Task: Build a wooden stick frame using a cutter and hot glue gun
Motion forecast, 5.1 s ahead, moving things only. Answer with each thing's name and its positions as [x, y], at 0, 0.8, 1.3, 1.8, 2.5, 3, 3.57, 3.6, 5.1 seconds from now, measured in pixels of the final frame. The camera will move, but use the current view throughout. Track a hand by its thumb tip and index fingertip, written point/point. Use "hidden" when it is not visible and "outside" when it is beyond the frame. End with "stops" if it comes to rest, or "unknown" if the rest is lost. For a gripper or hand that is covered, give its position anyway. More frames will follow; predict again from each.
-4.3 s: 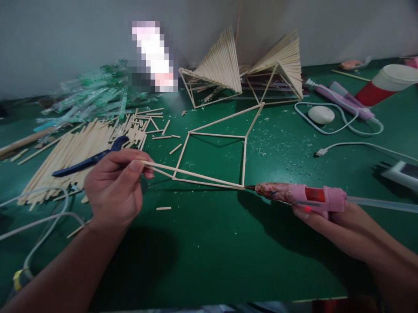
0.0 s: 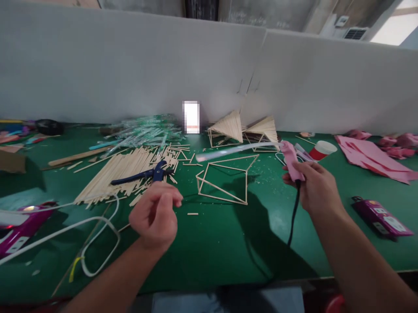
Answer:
pink hot glue gun: [291, 161] [231, 164] [191, 154] [179, 159] [185, 164] [189, 166] [191, 168] [190, 167] [207, 179]
wooden stick frame: [225, 179] [225, 179] [225, 179] [231, 182] [239, 184] stops
long wooden stick: [221, 190] [221, 190] [221, 190] [228, 200] [240, 216] [239, 218] [243, 210] [243, 209] [241, 202]
left hand: [171, 193]/[180, 199] [224, 180]/[225, 174] [192, 162]/[195, 173] [181, 167]/[186, 170] [189, 173]/[191, 182] [193, 176]/[195, 181] [195, 177]/[197, 181] [195, 177]/[196, 181] [225, 202]/[225, 198]
right hand: [292, 162]/[300, 167] [217, 204]/[222, 202] [257, 184]/[249, 181] [260, 187]/[249, 186] [268, 184]/[259, 181] [236, 219]/[235, 221] [242, 210]/[238, 209] [243, 210]/[239, 207] [242, 200]/[239, 199]

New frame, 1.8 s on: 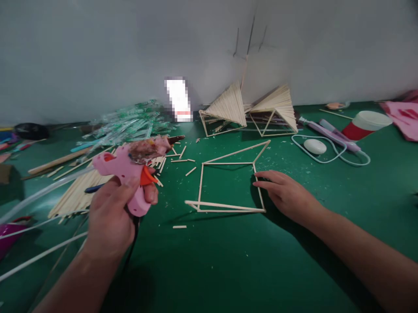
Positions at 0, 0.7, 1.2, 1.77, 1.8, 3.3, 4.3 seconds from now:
pink hot glue gun: [133, 164] [150, 169] [160, 170] [159, 173] [159, 173] [184, 188] [150, 185]
wooden stick frame: [229, 181] [239, 183] stops
long wooden stick: [225, 207] [241, 230] [239, 233] [243, 227] [243, 225] [240, 214] [240, 212]
left hand: [138, 176]/[149, 179] [157, 182]/[163, 193] [166, 183]/[170, 190] [167, 186]/[171, 191] [167, 186]/[171, 191] [212, 221]/[211, 216] [170, 199]/[172, 201]
right hand: [269, 188]/[253, 186] [280, 184]/[268, 179] [233, 240]/[232, 239] [239, 233]/[233, 231] [240, 232]/[233, 229] [240, 216]/[234, 215] [240, 215]/[233, 213]

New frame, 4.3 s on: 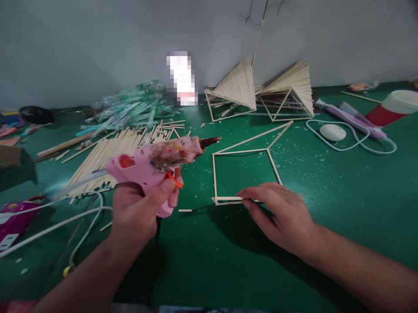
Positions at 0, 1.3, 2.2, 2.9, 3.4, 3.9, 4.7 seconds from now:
pink hot glue gun: [152, 166] [141, 203] stops
left hand: [174, 182]/[176, 184] [150, 217]/[159, 195] [154, 219]/[157, 193] stops

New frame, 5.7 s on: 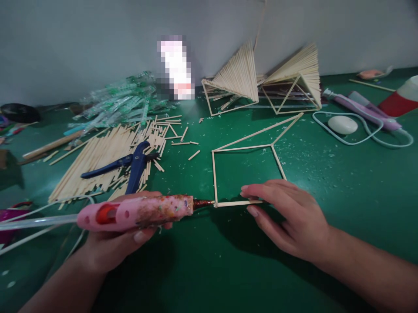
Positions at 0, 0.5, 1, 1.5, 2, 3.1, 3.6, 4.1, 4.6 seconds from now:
pink hot glue gun: [136, 212] [134, 212] [132, 210] [122, 184] [154, 141] hidden [390, 168] [333, 156] [328, 158]
long wooden stick: [251, 202] [252, 202] [252, 202] [259, 204] [259, 204] [259, 204] [259, 204] [261, 203] [246, 195]
left hand: [151, 231]/[156, 196] [149, 231]/[155, 197] [150, 226]/[158, 202] [138, 190]/[157, 180] [154, 136]/[168, 165] unknown
right hand: [252, 206]/[244, 193] [253, 207]/[244, 193] [253, 207]/[244, 193] [264, 209]/[257, 189] [298, 207]/[304, 190] unknown

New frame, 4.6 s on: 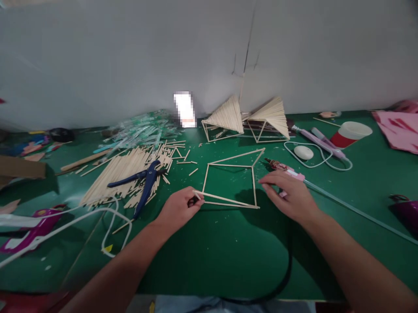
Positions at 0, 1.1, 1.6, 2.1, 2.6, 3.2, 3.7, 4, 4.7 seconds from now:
long wooden stick: [227, 200] [221, 198] [222, 198] [222, 197] [218, 194] [208, 188] stops
left hand: [202, 200]/[203, 201] [199, 198]/[201, 197] [199, 197]/[202, 197] [201, 197]/[202, 196] [197, 205]/[193, 206] [221, 200]/[220, 201] [219, 197]/[219, 203] [218, 195]/[218, 200] [218, 196]/[218, 199]
right hand: [265, 185]/[259, 184] [241, 204]/[238, 203] [240, 205]/[237, 203] [263, 194]/[254, 194] [254, 194]/[246, 197] [238, 204]/[234, 206] [239, 204]/[234, 207] [239, 203]/[234, 207] [236, 207]/[233, 207]

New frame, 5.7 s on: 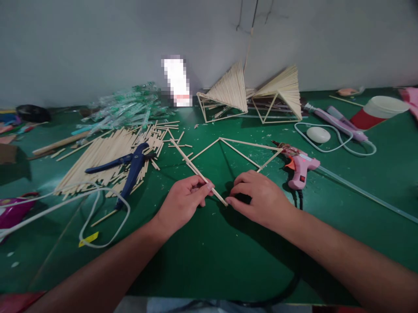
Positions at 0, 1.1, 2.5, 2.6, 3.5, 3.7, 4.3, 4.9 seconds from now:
wooden stick frame: [225, 166] [220, 166] [216, 162] stops
long wooden stick: [199, 173] [197, 179] [206, 186] [206, 187] [209, 180] stops
left hand: [213, 184]/[214, 190] [179, 161]/[181, 157] [181, 182]/[184, 183] stops
right hand: [227, 198]/[232, 200] [227, 198]/[232, 200] [220, 189]/[223, 184] [220, 189]/[222, 184] [224, 185]/[225, 183] stops

